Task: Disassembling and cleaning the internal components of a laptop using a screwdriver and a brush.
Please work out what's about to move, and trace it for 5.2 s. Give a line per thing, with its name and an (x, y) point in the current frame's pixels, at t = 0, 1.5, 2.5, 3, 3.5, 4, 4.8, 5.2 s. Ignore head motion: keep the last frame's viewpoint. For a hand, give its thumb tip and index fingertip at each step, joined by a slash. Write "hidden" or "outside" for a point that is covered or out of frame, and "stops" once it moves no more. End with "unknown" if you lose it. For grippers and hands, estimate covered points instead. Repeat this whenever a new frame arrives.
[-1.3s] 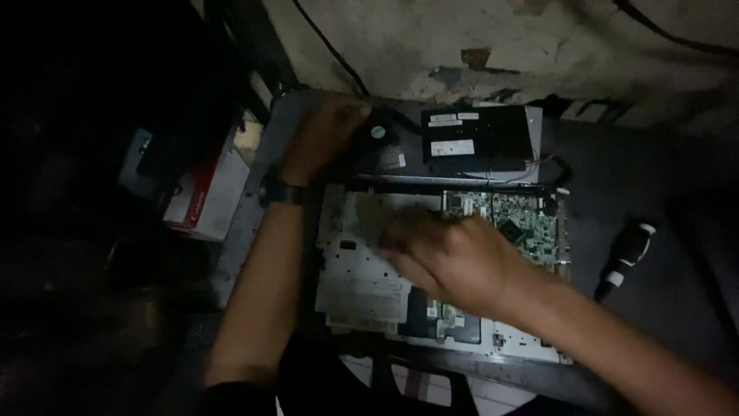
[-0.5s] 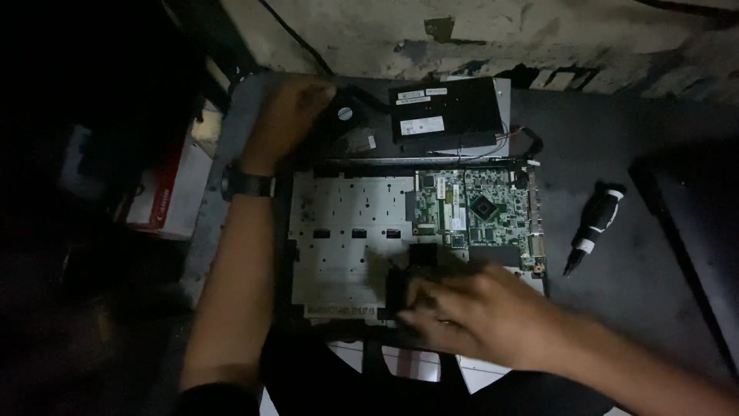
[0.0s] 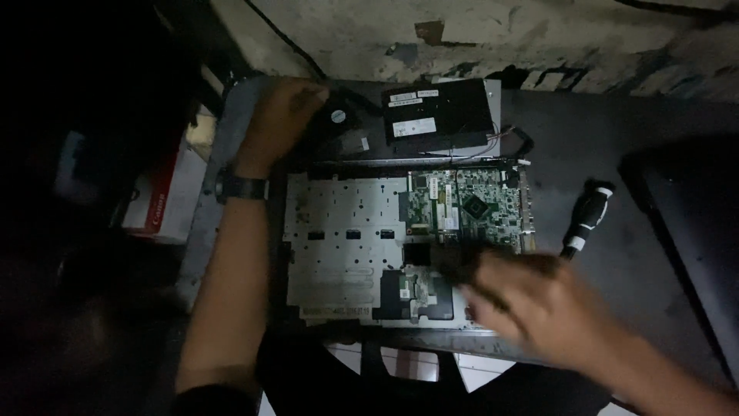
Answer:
wooden-handled paintbrush: (471, 281) (524, 302) (387, 296) (317, 251) (311, 144) (353, 146) (496, 102) (582, 221)
right hand: (487, 299)/(469, 277) (518, 328)/(515, 305) (401, 318)/(382, 310) (310, 259)/(312, 274) (292, 142)/(299, 160) (336, 147)/(347, 150) (493, 90)/(482, 106) (591, 170)/(631, 111)

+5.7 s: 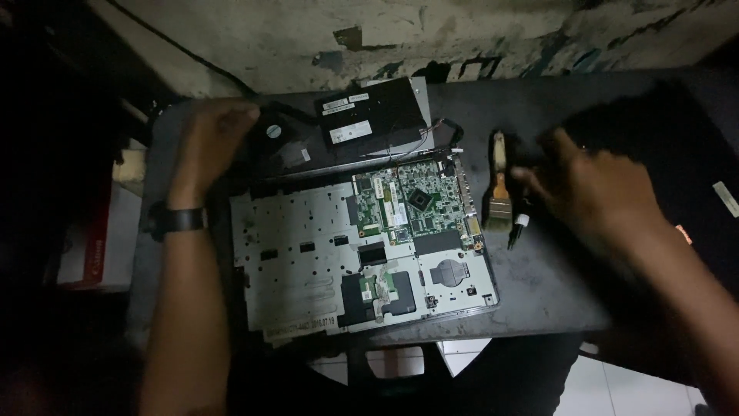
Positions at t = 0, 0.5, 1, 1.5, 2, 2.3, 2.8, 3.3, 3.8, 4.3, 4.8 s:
black and white screwdriver: (525, 206) (536, 168) (388, 112) (381, 117) (373, 128) (367, 128) (361, 142) (359, 143) (362, 138) stops
right hand: (524, 175)/(547, 141) (539, 152)/(530, 120) (374, 138)/(413, 69) (371, 146)/(401, 84) (372, 154)/(384, 100) (364, 152)/(377, 94) (354, 173)/(354, 118) (357, 170)/(353, 109) (359, 168)/(365, 101) (362, 170)/(366, 108) (361, 165)/(369, 102)

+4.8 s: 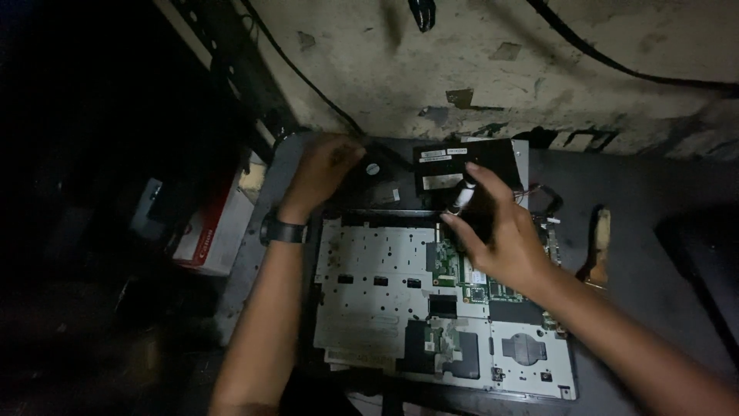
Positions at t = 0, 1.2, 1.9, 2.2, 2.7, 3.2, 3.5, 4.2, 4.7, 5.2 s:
black and white screwdriver: (463, 196) (458, 204) (458, 203) (456, 203) (463, 199) (463, 198) (463, 195) (468, 186) (498, 172) (504, 174)
left hand: (364, 150)/(363, 149) (363, 151)/(363, 149) (363, 150)/(363, 149) (361, 149)/(363, 149) (361, 152)/(363, 149) (361, 152)/(360, 148) (362, 151)/(364, 149) (346, 143)/(352, 139) (425, 184)/(427, 183) (444, 207)/(441, 204)
right hand: (450, 217)/(472, 163) (444, 228)/(463, 176) (452, 224)/(466, 174) (451, 227)/(465, 180) (455, 224)/(470, 173) (449, 220)/(471, 163) (455, 226)/(474, 167) (452, 211)/(480, 151) (475, 191)/(537, 132) (484, 187)/(550, 139)

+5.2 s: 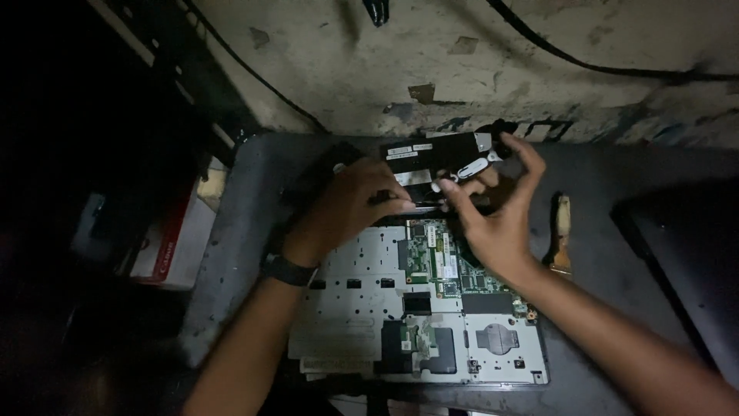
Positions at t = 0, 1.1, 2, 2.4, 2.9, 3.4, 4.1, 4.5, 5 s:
black and white screwdriver: (469, 169) (464, 168) (559, 141) (576, 177) (564, 177) (565, 176) (568, 175) (553, 178) (540, 186)
left hand: (413, 205)/(410, 202) (402, 159)/(413, 164) (378, 165)/(386, 162) (388, 164)/(392, 158) (388, 166)/(389, 158) stops
right hand: (451, 183)/(511, 132) (446, 187)/(493, 137) (525, 155)/(610, 99) (547, 189)/(617, 141) (541, 188)/(599, 137) (540, 190)/(592, 140) (542, 189)/(598, 135) (536, 198)/(578, 144) (532, 220)/(551, 160)

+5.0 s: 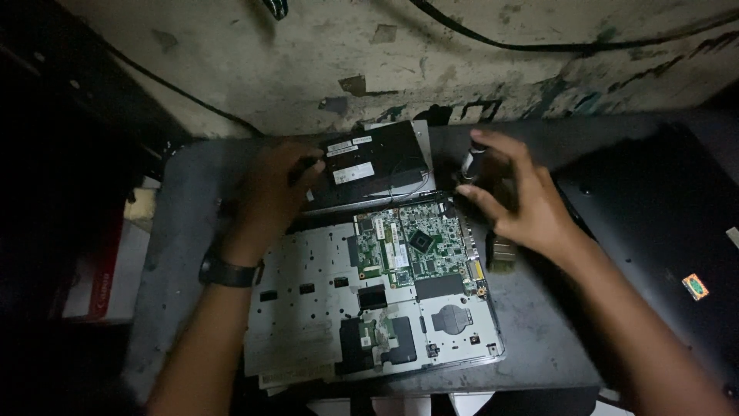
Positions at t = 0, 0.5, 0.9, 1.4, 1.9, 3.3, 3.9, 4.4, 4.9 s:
black and white screwdriver: (471, 165) (492, 145) (492, 146) (470, 169) (474, 165) (483, 155) (484, 152) (488, 149) (488, 146)
right hand: (469, 200)/(476, 139) (469, 180)/(510, 109) (478, 172)/(518, 97) (464, 194)/(472, 141) (466, 191)/(484, 137) (458, 188)/(492, 113) (469, 182)/(495, 112) (468, 183)/(494, 114) (479, 173)/(504, 101)

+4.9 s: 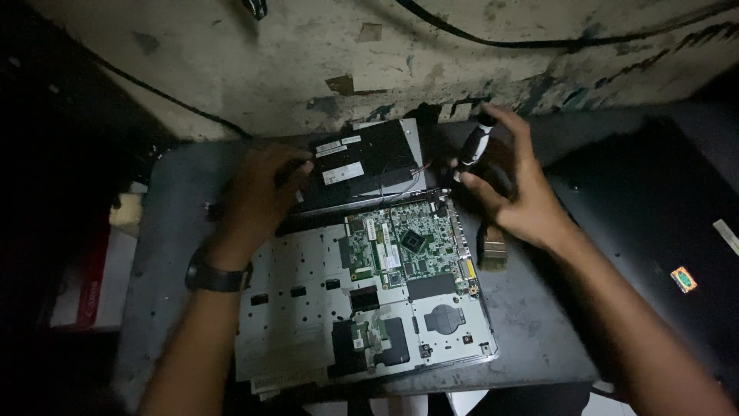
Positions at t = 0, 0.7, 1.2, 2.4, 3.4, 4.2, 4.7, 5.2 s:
black and white screwdriver: (475, 144) (475, 150) (484, 143) (446, 183) (447, 181) (456, 168) (396, 244) (395, 241)
left hand: (306, 165)/(311, 156) (305, 163)/(311, 157) (305, 164)/(310, 156) (370, 213)/(373, 204) (329, 169)/(331, 165) (313, 152)/(311, 150) (301, 150)/(306, 146) (301, 150)/(305, 144)
right hand: (467, 173)/(490, 99) (452, 175)/(485, 99) (470, 162)/(508, 97) (426, 197)/(477, 159) (430, 193)/(481, 154) (438, 184)/(481, 127) (379, 272)/(397, 213) (382, 261)/(400, 213)

